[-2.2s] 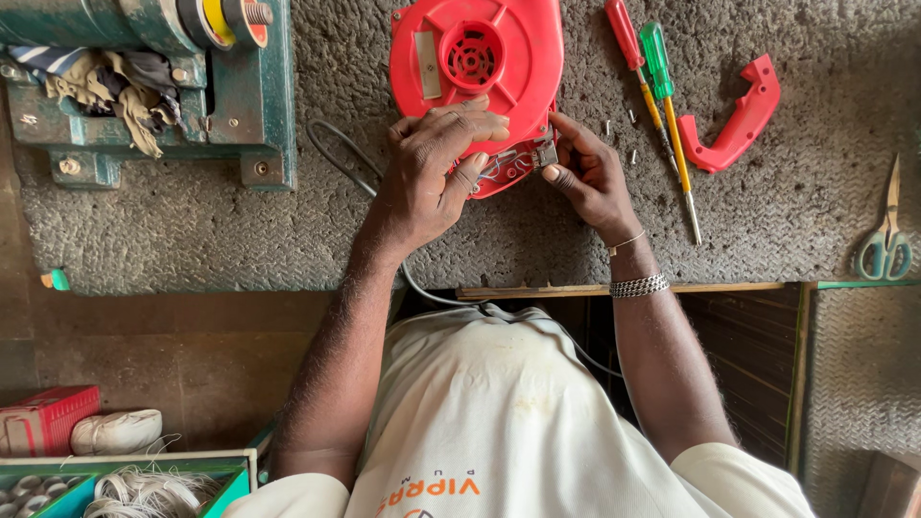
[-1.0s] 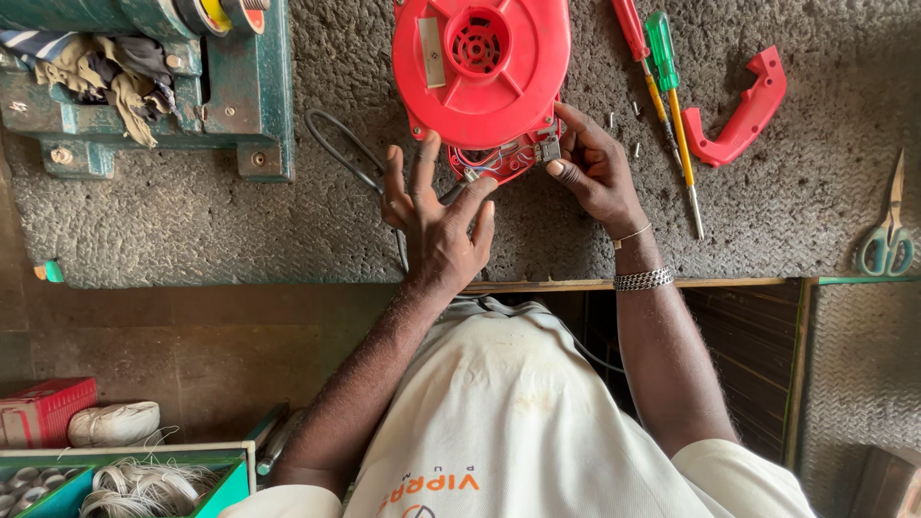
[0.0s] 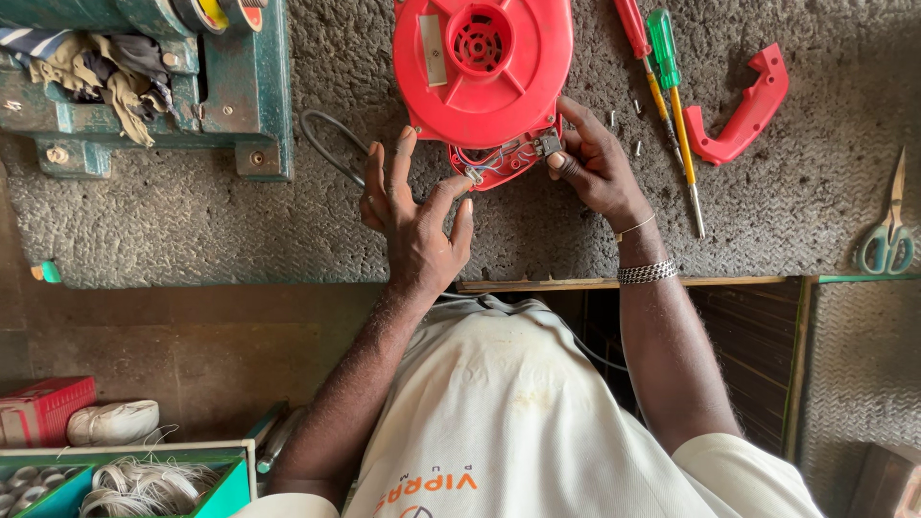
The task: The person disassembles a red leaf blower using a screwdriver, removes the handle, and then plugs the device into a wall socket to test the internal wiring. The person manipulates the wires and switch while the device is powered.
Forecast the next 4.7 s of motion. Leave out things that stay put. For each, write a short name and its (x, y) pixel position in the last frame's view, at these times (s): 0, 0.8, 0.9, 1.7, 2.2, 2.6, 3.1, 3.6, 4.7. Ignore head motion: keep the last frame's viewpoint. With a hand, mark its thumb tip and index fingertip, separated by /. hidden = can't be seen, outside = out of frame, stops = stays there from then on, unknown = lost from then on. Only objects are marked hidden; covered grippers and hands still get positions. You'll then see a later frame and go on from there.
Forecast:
red leaf blower: (482, 63) (488, 63) (488, 63) (485, 64) (485, 63) (484, 63) (485, 60) (503, 37) (515, 28)
small grey trigger switch: (550, 144) (553, 141) (553, 141) (552, 149) (551, 150) (551, 151) (550, 148) (572, 123) (580, 101)
left hand: (466, 206)/(468, 186) (466, 210)/(468, 189) (466, 209)/(468, 188) (468, 211)/(468, 189) (468, 210)/(467, 189) (465, 211)/(466, 189) (462, 189)/(460, 169) (529, 10)/outside outside
right hand: (546, 157)/(550, 97) (549, 154)/(555, 93) (549, 153)/(555, 93) (547, 172)/(560, 118) (548, 172)/(561, 119) (547, 173)/(557, 128) (546, 173)/(560, 116) (559, 152)/(578, 99) (568, 127)/(583, 60)

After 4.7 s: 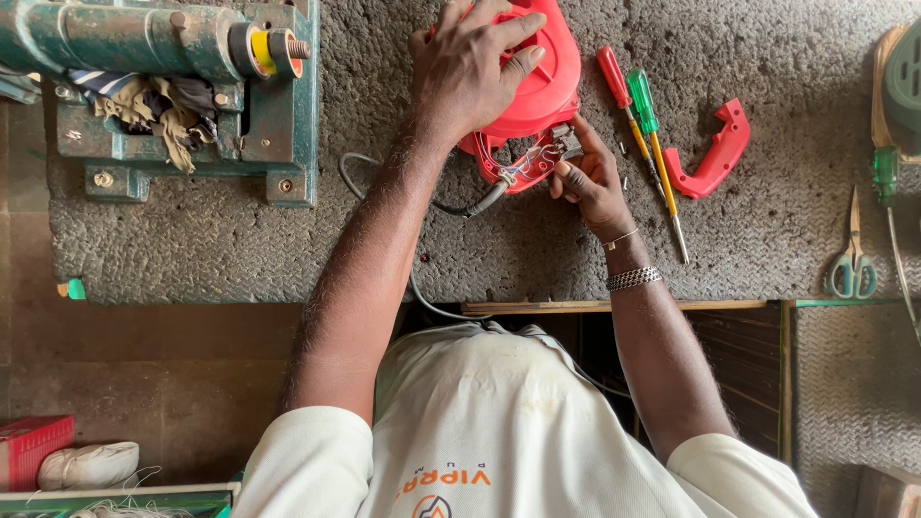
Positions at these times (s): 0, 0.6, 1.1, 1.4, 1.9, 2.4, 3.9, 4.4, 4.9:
red leaf blower: (511, 83) (508, 85) (509, 94) (507, 95) (506, 97) (507, 98) (499, 101) stops
small grey trigger switch: (567, 144) (571, 155) (567, 165) (566, 165) (561, 167) (560, 167) (556, 167) stops
grey power cord: (443, 207) (443, 207) (443, 207) (443, 207) (443, 207) (443, 207) (443, 207) (457, 239) (447, 240)
left hand: (539, 54)/(531, 19) (534, 62)/(527, 22) (529, 83)/(525, 38) (528, 87)/(525, 42) (525, 90)/(523, 45) (526, 92)/(525, 46) (444, 233)/(443, 204) (465, 240)/(454, 235) (474, 237)/(458, 234)
right hand: (557, 164)/(567, 112) (558, 175)/(574, 139) (553, 187)/(571, 147) (552, 189)/(570, 147) (546, 191)/(564, 151) (544, 186)/(562, 145) (543, 189)/(558, 145) stops

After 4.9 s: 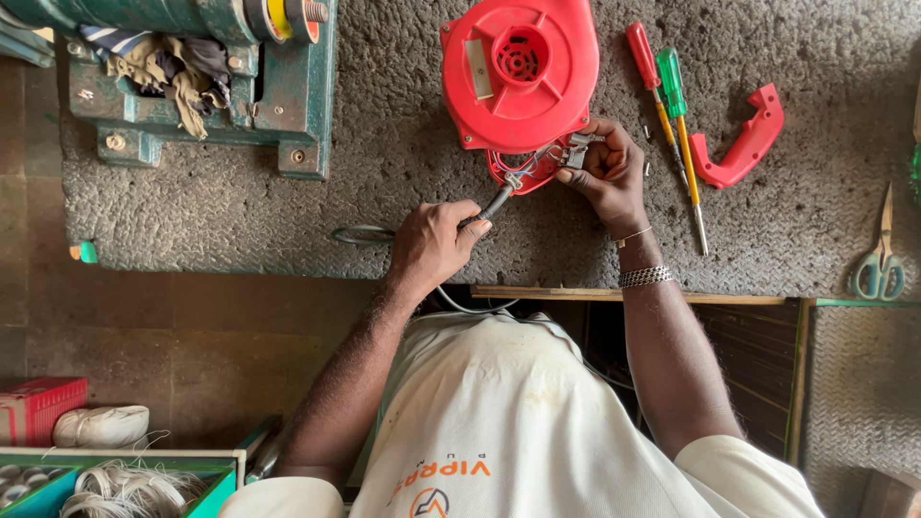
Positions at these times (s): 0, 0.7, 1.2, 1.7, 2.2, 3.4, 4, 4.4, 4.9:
red leaf blower: (520, 79) (519, 81) (529, 79) (556, 67) (556, 67) (556, 67) (556, 67) hidden hidden
small grey trigger switch: (574, 154) (576, 155) (584, 153) (616, 138) (616, 138) (616, 138) hidden hidden hidden
grey power cord: (463, 224) (466, 224) (473, 223) (447, 236) (336, 262) (306, 275) (306, 275) (306, 275) hidden
left hand: (489, 222)/(473, 218) (489, 225)/(472, 219) (491, 225)/(476, 216) (505, 300)/(503, 300) (411, 419)/(409, 415) (300, 359)/(301, 349) (426, 363)/(431, 352) (515, 391)/(521, 381) outside
right hand: (556, 174)/(578, 128) (557, 176)/(579, 137) (559, 177)/(586, 126) (627, 230)/(645, 212) (628, 334)/(643, 344) (579, 372)/(594, 394) outside outside outside

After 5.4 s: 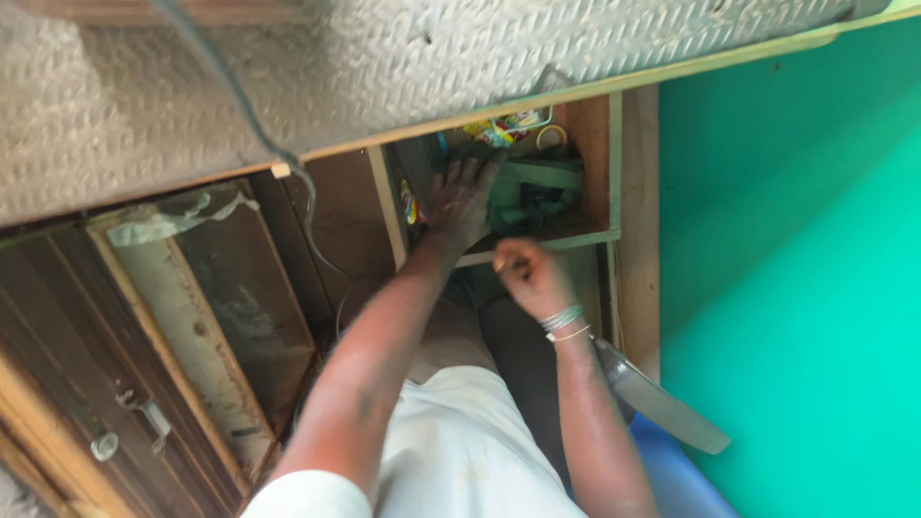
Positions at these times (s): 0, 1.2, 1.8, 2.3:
olive green fabric bag: (527, 194) (491, 192) (462, 278) (472, 310)
left hand: (482, 217)/(496, 161) (480, 220)/(474, 173) (471, 347)/(476, 309) (487, 351)/(482, 329)
right hand: (503, 269)/(501, 249) (507, 127)/(516, 118) (470, 242)/(465, 214) (473, 233)/(475, 212)

